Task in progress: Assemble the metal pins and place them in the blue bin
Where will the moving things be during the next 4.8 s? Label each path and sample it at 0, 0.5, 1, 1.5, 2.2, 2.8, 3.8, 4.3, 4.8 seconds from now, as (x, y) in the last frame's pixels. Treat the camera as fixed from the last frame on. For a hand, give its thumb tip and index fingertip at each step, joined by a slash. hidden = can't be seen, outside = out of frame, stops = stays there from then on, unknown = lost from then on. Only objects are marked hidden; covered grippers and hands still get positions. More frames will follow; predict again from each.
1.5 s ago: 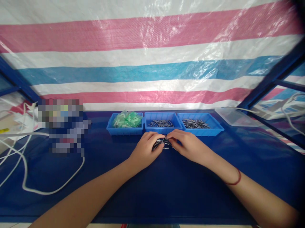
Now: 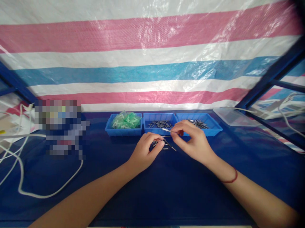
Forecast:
thin metal pin: hidden hidden (169, 145) (167, 137) (161, 140) (162, 136) hidden hidden hidden
left hand: (162, 143)/(163, 141) (163, 150)/(163, 147) (162, 148)/(164, 148) (165, 147)/(164, 140) (160, 140)/(160, 140) (158, 139)/(160, 138) (162, 148)/(160, 149) (160, 142)/(161, 141) (158, 138)/(159, 136)
right hand: (175, 133)/(173, 135) (189, 119)/(188, 120) (172, 146)/(172, 148) (172, 142)/(173, 145) (162, 143)/(160, 145) (165, 139)/(166, 140) (174, 133)/(172, 132) (165, 142)/(162, 142) (163, 142)/(160, 145)

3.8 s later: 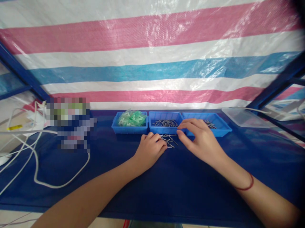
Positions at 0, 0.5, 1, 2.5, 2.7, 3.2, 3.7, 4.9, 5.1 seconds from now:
left hand: (167, 147)/(165, 147) (166, 140)/(166, 140) (163, 137)/(164, 134) (166, 145)/(167, 145) (165, 144)/(164, 146) (165, 139)/(167, 142) (168, 141)/(169, 141) (168, 149)/(170, 144) (168, 149)/(168, 148)
right hand: (180, 132)/(178, 131) (171, 140)/(168, 140) (168, 141)/(166, 143) (206, 116)/(209, 119) (201, 115)/(201, 117) (171, 145)/(169, 145) (172, 138)/(171, 138) (208, 117)/(209, 117) (205, 117)/(208, 118)

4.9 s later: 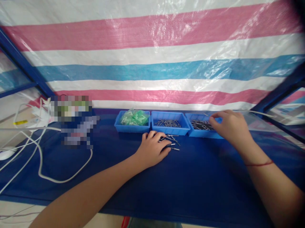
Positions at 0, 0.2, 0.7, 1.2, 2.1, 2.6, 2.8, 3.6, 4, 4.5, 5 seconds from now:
thin metal pin: hidden hidden hidden (172, 139) (170, 137) (193, 121) hidden hidden hidden hidden hidden
left hand: (170, 149)/(172, 144) (170, 149)/(170, 148) (170, 148)/(169, 148) (170, 142)/(171, 138) (168, 139)/(168, 138) (171, 145)/(170, 135) (170, 148)/(170, 143) (166, 138)/(167, 139) (165, 136)/(167, 137) (168, 139)/(170, 140) (169, 140)/(170, 139)
right hand: (211, 118)/(212, 118) (209, 118)/(211, 120) (176, 142)/(176, 143) (174, 144)/(172, 147) (173, 142)/(172, 144) (198, 121)/(196, 124) (210, 119)/(213, 123) (172, 147)/(170, 143) (168, 147)/(164, 146) (167, 149)/(163, 149) (169, 146)/(165, 148)

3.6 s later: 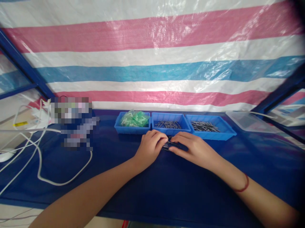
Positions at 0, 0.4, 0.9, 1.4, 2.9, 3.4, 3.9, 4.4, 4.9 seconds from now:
thin metal pin: hidden hidden hidden hidden hidden (171, 139) (171, 139) (182, 125) hidden
left hand: (166, 140)/(167, 141) (166, 138)/(168, 138) (169, 141)/(171, 142) (170, 141)/(171, 141) (170, 144)/(169, 144) (173, 145)/(173, 145) (172, 145)/(171, 146) (171, 145)/(170, 139) (170, 148)/(169, 151)
right hand: (173, 149)/(171, 144) (169, 149)/(165, 147) (168, 151)/(164, 150) (169, 148)/(166, 150) (184, 136)/(184, 137) (174, 142)/(172, 143) (176, 142)/(174, 144) (188, 129)/(186, 130) (207, 120)/(207, 119)

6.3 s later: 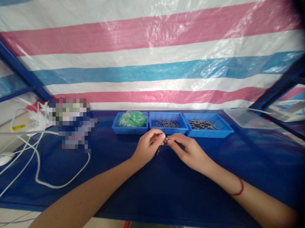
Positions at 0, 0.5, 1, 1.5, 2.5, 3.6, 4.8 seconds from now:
thin metal pin: (166, 139) (167, 137) (200, 116) hidden hidden hidden hidden
thin metal pin: hidden hidden hidden hidden (166, 137) (172, 131) hidden
left hand: (164, 136)/(164, 137) (165, 139)/(164, 138) (167, 147)/(168, 142) (165, 146)/(168, 146) (164, 139)/(169, 137) (167, 140)/(168, 136) (163, 139)/(164, 141)
right hand: (169, 142)/(165, 146) (170, 140)/(170, 142) (205, 116)/(204, 118) (195, 120)/(194, 123) (169, 141)/(168, 143) (180, 134)/(177, 133) (172, 142)/(170, 144)

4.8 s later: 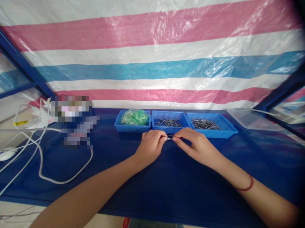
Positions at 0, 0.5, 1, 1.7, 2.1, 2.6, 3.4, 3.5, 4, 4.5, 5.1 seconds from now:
thin metal pin: hidden hidden hidden hidden (169, 139) (171, 137) (169, 137) (170, 137) (199, 114) hidden hidden
thin metal pin: hidden hidden hidden hidden hidden hidden hidden hidden (162, 140) (164, 141) (170, 136)
left hand: (166, 138)/(166, 140) (169, 142)/(170, 141) (168, 139)/(168, 137) (167, 144)/(166, 145) (165, 140)/(165, 141) (169, 142)/(170, 143) (168, 139)/(168, 140) (169, 140)/(168, 140) (164, 144)/(162, 139) (161, 141)/(158, 143) (168, 140)/(168, 143)
right hand: (175, 141)/(173, 143) (174, 139)/(173, 139) (178, 137)/(175, 137) (204, 121)/(207, 122) (173, 143)/(171, 139) (175, 140)/(174, 142) (177, 139)/(174, 140) (176, 140)/(173, 141) (204, 120)/(203, 121) (188, 128)/(187, 133) (174, 137)/(173, 140)

